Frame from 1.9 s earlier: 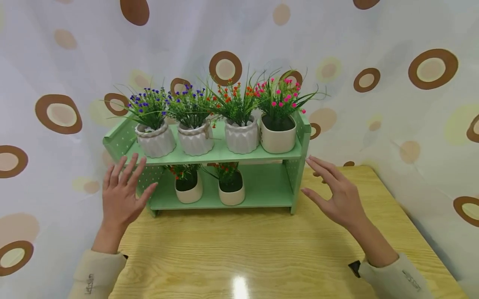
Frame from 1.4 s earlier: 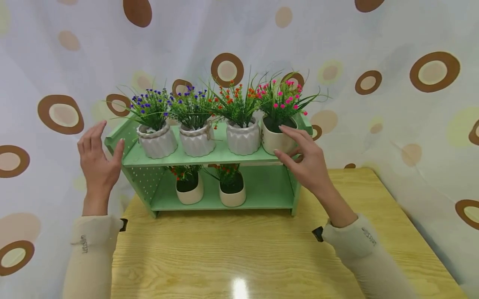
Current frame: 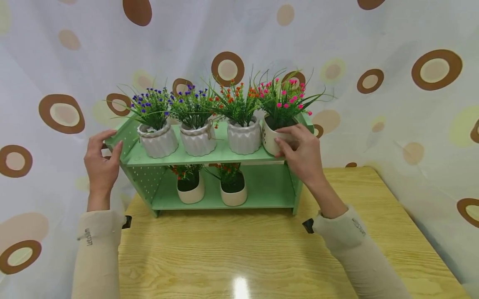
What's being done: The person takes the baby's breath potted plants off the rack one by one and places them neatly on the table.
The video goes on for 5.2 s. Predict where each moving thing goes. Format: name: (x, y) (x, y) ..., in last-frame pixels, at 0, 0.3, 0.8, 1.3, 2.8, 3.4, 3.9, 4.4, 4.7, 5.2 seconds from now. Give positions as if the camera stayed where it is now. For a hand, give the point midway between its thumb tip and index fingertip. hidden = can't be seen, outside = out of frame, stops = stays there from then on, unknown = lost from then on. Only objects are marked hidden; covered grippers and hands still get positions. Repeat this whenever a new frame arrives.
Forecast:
pink flowers in a smooth cream pot: (281, 126) (282, 129) (287, 140) (293, 158) (293, 220) (315, 212) (338, 195) (339, 181) (335, 175) (328, 174)
right hand: (279, 137) (283, 141) (289, 157) (297, 181) (299, 237) (320, 230) (340, 213) (340, 198) (336, 191) (329, 187)

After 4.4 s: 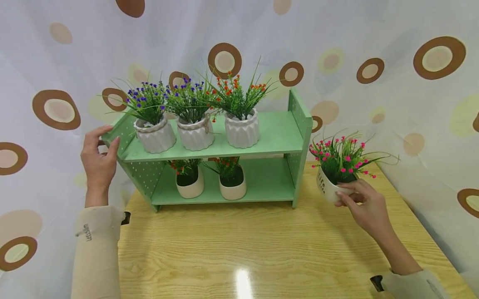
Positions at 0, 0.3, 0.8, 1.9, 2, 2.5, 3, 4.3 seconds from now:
pink flowers in a smooth cream pot: (338, 174) (335, 168) (328, 167) (319, 173) stops
right hand: (340, 191) (335, 184) (329, 180) (320, 184) (320, 184) (320, 184) (318, 187) (318, 175)

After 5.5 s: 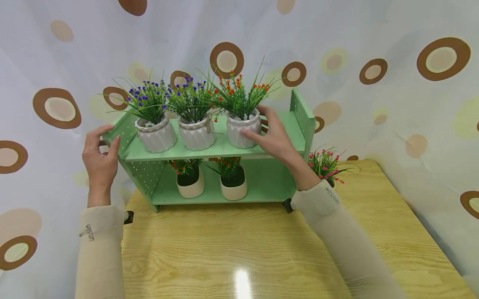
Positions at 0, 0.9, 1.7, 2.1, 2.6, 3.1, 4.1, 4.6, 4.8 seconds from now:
orange flowers in a ribbed white pot: (242, 118) (245, 119) (260, 127) (267, 140) (280, 166) (284, 192) (326, 187) (358, 170) (366, 163)
right hand: (255, 119) (256, 120) (272, 133) (279, 143) (292, 168) (294, 196) (335, 190) (366, 174) (374, 168)

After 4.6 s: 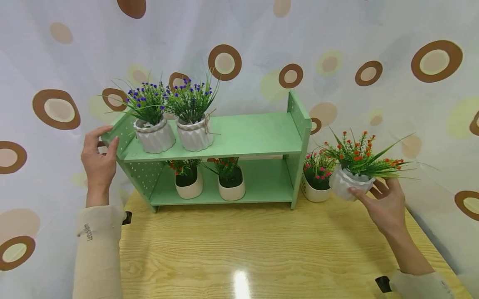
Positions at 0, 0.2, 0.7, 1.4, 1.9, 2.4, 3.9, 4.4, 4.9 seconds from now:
orange flowers in a ribbed white pot: (354, 170) (362, 163) (368, 154) (364, 161) (361, 168) (359, 170) (356, 173) stops
right hand: (362, 175) (370, 169) (374, 162) (368, 166) (365, 171) (361, 173) (360, 176) (361, 176) (372, 155)

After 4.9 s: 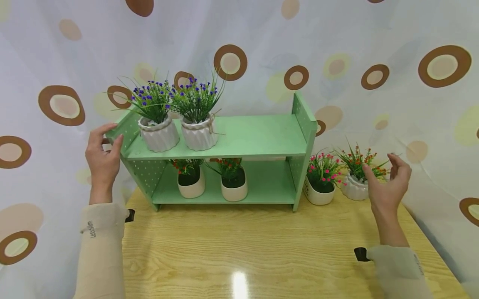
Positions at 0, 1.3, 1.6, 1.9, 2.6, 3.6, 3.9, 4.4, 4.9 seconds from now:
purple flowers in a ribbed white pot with twine bow: (199, 120) (199, 120) (197, 120) (197, 120) (201, 122) (228, 125) (236, 129) (249, 139) (267, 155)
right hand: (377, 159) (216, 121) (210, 122) (209, 122) (213, 124) (238, 130) (246, 136) (260, 143) (279, 162)

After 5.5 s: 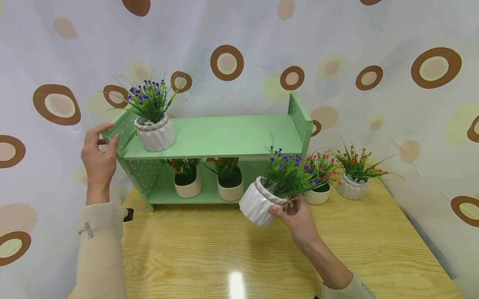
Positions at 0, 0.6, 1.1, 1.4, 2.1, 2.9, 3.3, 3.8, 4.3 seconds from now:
purple flowers in a ribbed white pot with twine bow: (272, 190) (278, 200) (298, 198) (313, 196) (336, 194) (335, 200) (334, 203) stops
right hand: (280, 192) (285, 203) (304, 203) (318, 201) (339, 197) (337, 203) (336, 205) stops

